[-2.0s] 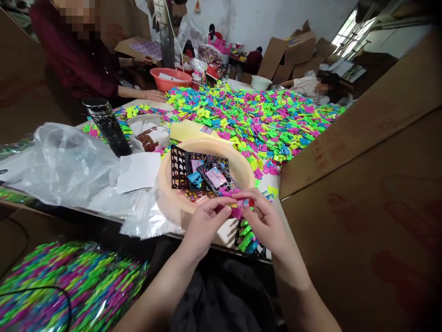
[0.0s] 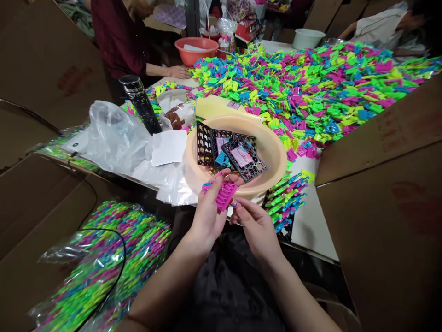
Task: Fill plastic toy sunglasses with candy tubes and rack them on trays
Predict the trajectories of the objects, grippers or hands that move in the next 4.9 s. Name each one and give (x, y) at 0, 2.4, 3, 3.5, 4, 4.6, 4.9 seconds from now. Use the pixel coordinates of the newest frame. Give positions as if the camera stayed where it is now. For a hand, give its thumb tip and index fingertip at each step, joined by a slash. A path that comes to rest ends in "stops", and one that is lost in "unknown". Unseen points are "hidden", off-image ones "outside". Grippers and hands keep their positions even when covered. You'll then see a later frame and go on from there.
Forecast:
pink plastic toy sunglasses: (223, 194) hidden (153, 235) (255, 242) (285, 229) (315, 229) (310, 235)
candy tube with red cap: (234, 205) hidden hidden (285, 257) (298, 235) (296, 222) (292, 221)

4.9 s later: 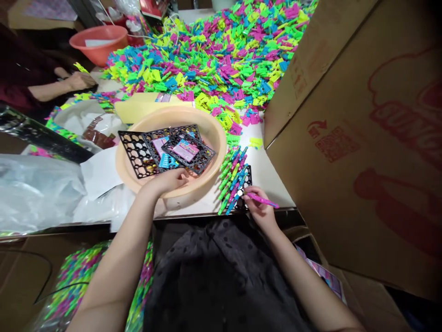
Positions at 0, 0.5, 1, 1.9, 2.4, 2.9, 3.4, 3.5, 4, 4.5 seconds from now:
pink plastic toy sunglasses: (261, 199) (253, 190) (250, 193) (245, 195) hidden hidden hidden hidden hidden hidden
blue plastic toy sunglasses: (168, 162) (168, 162) (168, 162) (168, 162) (168, 162) (134, 174) (116, 225) (113, 225) (103, 229) (108, 234)
right hand: (245, 198)/(244, 192) (242, 197)/(239, 193) (242, 199)/(237, 197) (248, 197)/(247, 197) (167, 168)/(155, 161) (135, 188)/(122, 171) (152, 176)/(147, 179) (154, 175)/(148, 180) (161, 179)/(157, 181) (116, 210)/(126, 197)

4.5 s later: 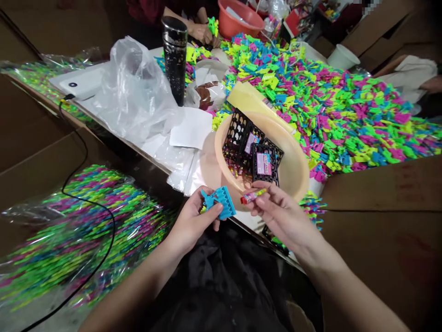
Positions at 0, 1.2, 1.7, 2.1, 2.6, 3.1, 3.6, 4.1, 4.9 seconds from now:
blue plastic toy sunglasses: (220, 203) (277, 241) (275, 246) (281, 240) (283, 255) (307, 268) (290, 251) (286, 245) (282, 241)
candy tube with red cap: (253, 196) (308, 255) (314, 261) (306, 253) (302, 275) (294, 258) hidden hidden hidden
left hand: (225, 204)/(214, 200) (294, 245)/(282, 235) (290, 250)/(282, 237) (291, 242)/(279, 232) (303, 271)/(293, 265) (288, 283)/(286, 276) (281, 263)/(278, 251) (277, 267)/(280, 265) (247, 181)/(245, 175)
right hand: (260, 196)/(258, 186) (304, 256)/(313, 254) (309, 264)/(319, 261) (302, 257)/(308, 251) (304, 289)/(299, 279) (293, 256)/(289, 251) (283, 247)/(278, 243) (283, 248)/(277, 247) (311, 190)/(313, 189)

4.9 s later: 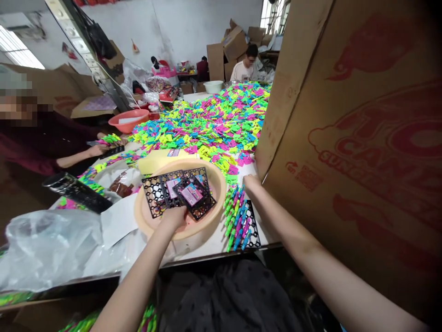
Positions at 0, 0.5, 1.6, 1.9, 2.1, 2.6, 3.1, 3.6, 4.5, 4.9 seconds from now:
yellow plastic toy sunglasses: (253, 181) (255, 182) (194, 244) (187, 245) (184, 254) (179, 256) (179, 267) (177, 270) (176, 278) (182, 281)
candy tube with red cap: hidden hidden (188, 254) (193, 242) (193, 244) (194, 244) (189, 251) (190, 254) (183, 265) (185, 265)
left hand: (187, 220)/(185, 216) (190, 223)/(187, 221) (192, 259)/(180, 248) (189, 252)/(185, 249) (184, 252)/(182, 256) (182, 257)/(179, 255) (173, 269)/(175, 268) (170, 279)/(174, 272) (167, 286)/(172, 284) (173, 284)/(175, 282)
right hand: (240, 180)/(243, 177) (257, 180)/(254, 174) (196, 246)/(195, 239) (198, 236)/(199, 236) (198, 236)/(203, 234) (191, 247)/(195, 240) (186, 255)/(192, 246) (185, 256)/(192, 248) (181, 250)/(186, 261) (185, 256)/(186, 261)

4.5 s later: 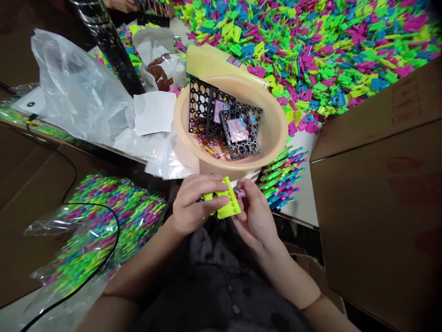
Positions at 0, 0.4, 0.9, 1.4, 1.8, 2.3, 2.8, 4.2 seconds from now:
yellow plastic toy sunglasses: (224, 200) (231, 206) (227, 208) (224, 214) (216, 207) (216, 211) (214, 214) hidden
candy tube with red cap: (239, 194) (243, 195) (253, 197) (254, 203) (253, 206) (241, 201) (232, 202) (260, 214)
left hand: (222, 204)/(227, 205) (232, 207)/(234, 206) (229, 211)/(238, 209) (224, 219)/(231, 218) (215, 210)/(222, 206) (215, 210)/(220, 201) (213, 216)/(219, 205) unknown
right hand: (246, 179)/(240, 191) (254, 189)/(239, 191) (249, 190)/(245, 198) (252, 206)/(248, 200) (256, 203)/(249, 202) (244, 189)/(238, 199) (235, 189)/(231, 200) (258, 218)/(231, 213)

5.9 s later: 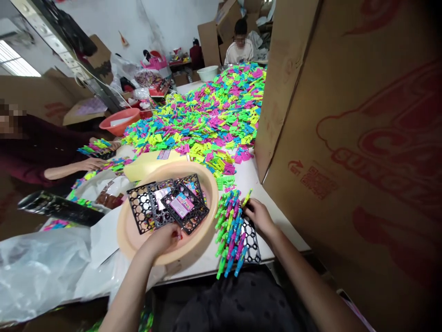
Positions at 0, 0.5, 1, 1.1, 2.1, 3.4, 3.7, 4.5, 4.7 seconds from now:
green plastic toy sunglasses: hidden hidden hidden hidden hidden (230, 194) (229, 195) (179, 299) (170, 309)
candy tube with red cap: hidden hidden hidden (175, 233) (162, 230) (153, 225) (159, 224) (186, 273) (184, 281)
right hand: (243, 207)/(240, 205) (244, 207)/(240, 205) (237, 206)/(238, 204) (237, 207)/(238, 204) (243, 210)/(237, 206) (249, 200)/(242, 195) (234, 194)/(233, 188) (193, 278)/(187, 262) (184, 289)/(178, 271)

